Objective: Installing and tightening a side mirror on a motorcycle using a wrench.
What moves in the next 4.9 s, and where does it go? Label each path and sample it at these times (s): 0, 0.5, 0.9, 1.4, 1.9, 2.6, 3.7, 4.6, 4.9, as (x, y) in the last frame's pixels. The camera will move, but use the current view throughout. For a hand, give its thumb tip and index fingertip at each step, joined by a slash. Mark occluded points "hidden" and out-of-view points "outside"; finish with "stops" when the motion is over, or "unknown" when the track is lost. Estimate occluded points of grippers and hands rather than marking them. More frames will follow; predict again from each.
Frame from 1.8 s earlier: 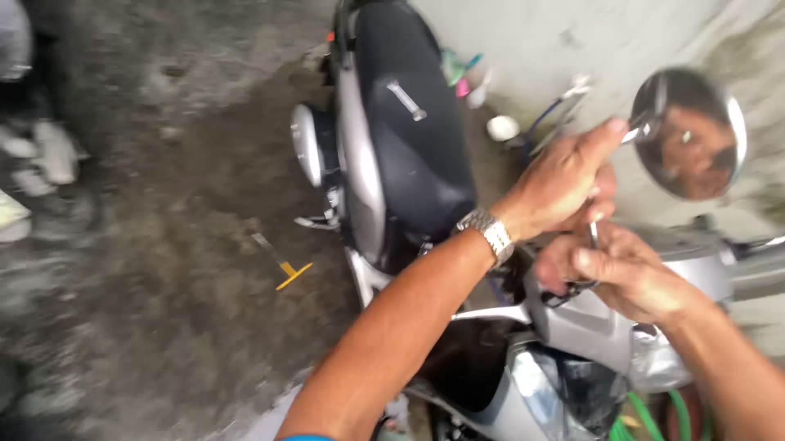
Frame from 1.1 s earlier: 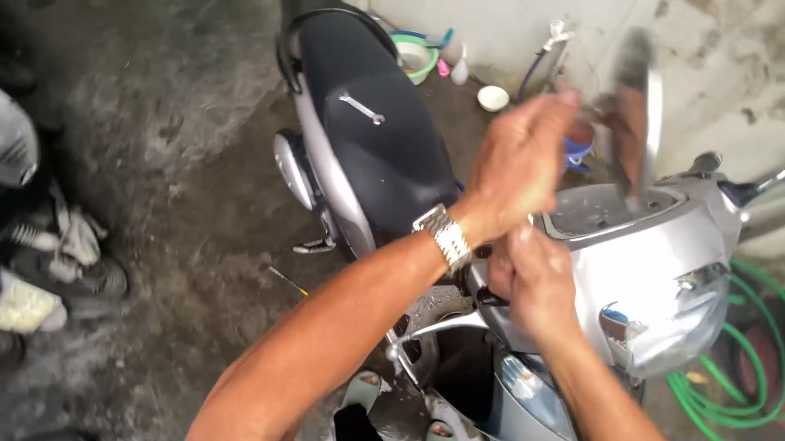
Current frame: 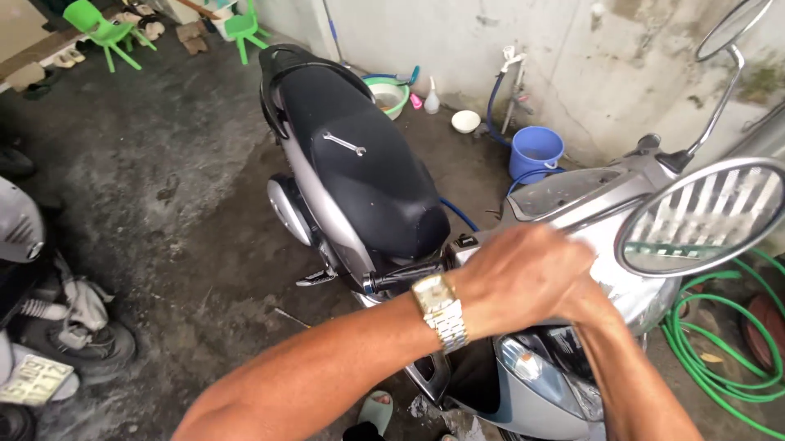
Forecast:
round chrome side mirror with stem: (702, 218) (706, 256) (702, 311) (623, 366) (639, 367) (499, 306) (430, 247) (456, 133) (465, 123)
left hand: (571, 266)/(562, 269) (595, 274)/(653, 189) (643, 364)/(650, 350) (547, 390)/(551, 336) (586, 362)/(501, 296) (529, 387)/(537, 360) (432, 322)/(412, 301) (429, 226)/(421, 177) (468, 289)/(452, 222)
right hand: (525, 216)/(523, 231) (522, 246)/(527, 253) (514, 256)/(522, 261) (474, 252)/(492, 255) (478, 280)/(496, 272) (476, 290)/(491, 268) (480, 290)/(491, 277) (475, 281)/(502, 269) (479, 285)/(495, 262)

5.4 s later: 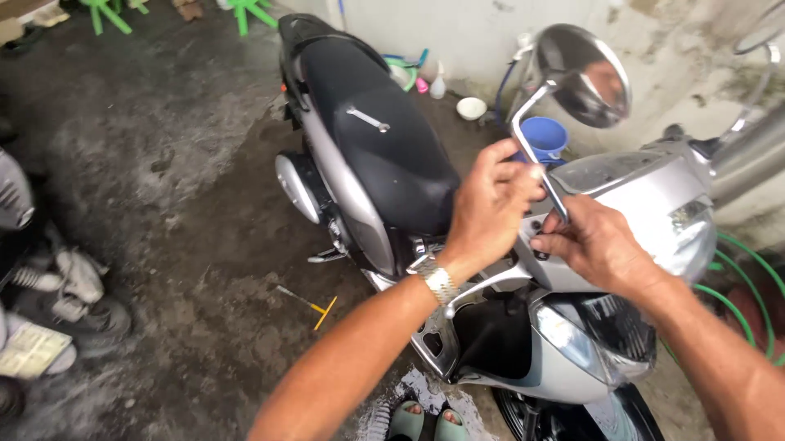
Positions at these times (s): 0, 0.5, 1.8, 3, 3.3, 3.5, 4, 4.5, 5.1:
round chrome side mirror with stem: (581, 78) (743, 136) (709, 231) (636, 71) (716, 105) (750, 151) (593, 232) (476, 132) (499, 106)
left hand: (536, 172)/(518, 145) (608, 209)/(597, 175) (701, 261)/(669, 227) (585, 151)/(574, 132) (627, 174)/(608, 143) (643, 201)/(654, 179) (601, 260)/(598, 226) (560, 220)/(558, 209) (557, 208)/(548, 193)
right hand: (536, 245)/(552, 227) (552, 229)/(565, 230) (548, 238)/(556, 223) (541, 254)/(547, 231) (545, 234)/(555, 226) (566, 228)/(568, 214) (547, 239)/(550, 220) (545, 242)/(555, 220) (539, 239)/(562, 223)

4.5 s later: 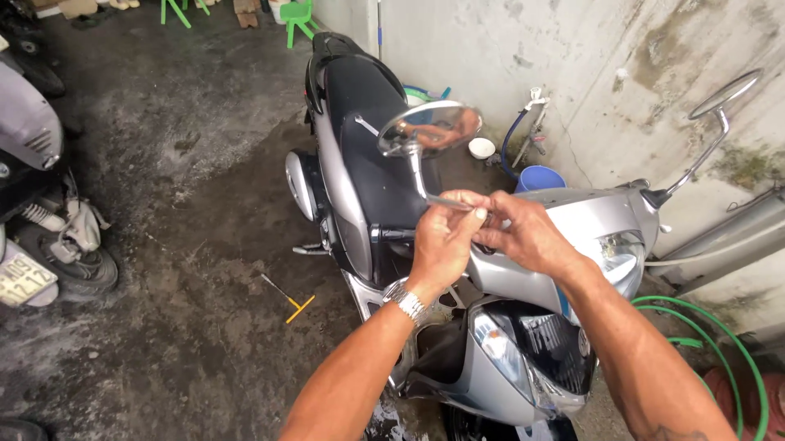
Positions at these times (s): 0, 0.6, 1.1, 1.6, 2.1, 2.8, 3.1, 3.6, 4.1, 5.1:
round chrome side mirror with stem: (428, 130) (451, 113) (476, 89) (565, 105) (646, 224) (529, 237) (444, 198) (422, 141) (426, 139) (438, 141)
left hand: (482, 213)/(482, 204) (483, 204)/(481, 192) (482, 191)/(433, 150) (520, 150)/(502, 120) (564, 226)/(570, 221) (520, 249)/(506, 217) (498, 230)/(507, 233) (483, 215)/(485, 210) (479, 202)/(430, 172) (455, 200)/(392, 136)

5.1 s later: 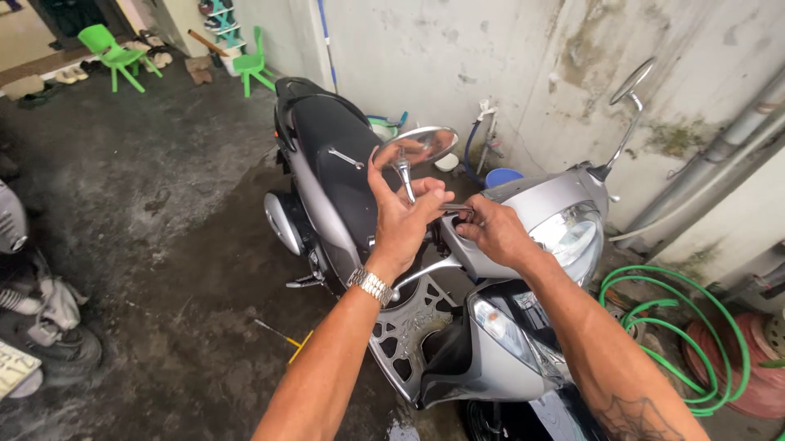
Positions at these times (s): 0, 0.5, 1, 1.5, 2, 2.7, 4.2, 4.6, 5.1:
round chrome side mirror with stem: (413, 149) (416, 144) (413, 150) (411, 146) (410, 148) (434, 150) (417, 152) (432, 156) (443, 156)
left hand: (439, 192)/(376, 151) (438, 207)/(371, 160) (452, 235)/(408, 184) (479, 230)/(468, 215) (468, 227)/(461, 213) (472, 228)/(459, 224) (475, 230)/(466, 215) (472, 232)/(462, 214) (470, 233)/(461, 211)
right hand: (458, 229)/(464, 210) (460, 224)/(456, 191) (459, 234)/(456, 206) (461, 214)/(456, 199) (463, 223)/(459, 201) (449, 220)/(452, 201) (464, 217)/(481, 205) (472, 215)/(484, 209) (466, 216)/(475, 211)

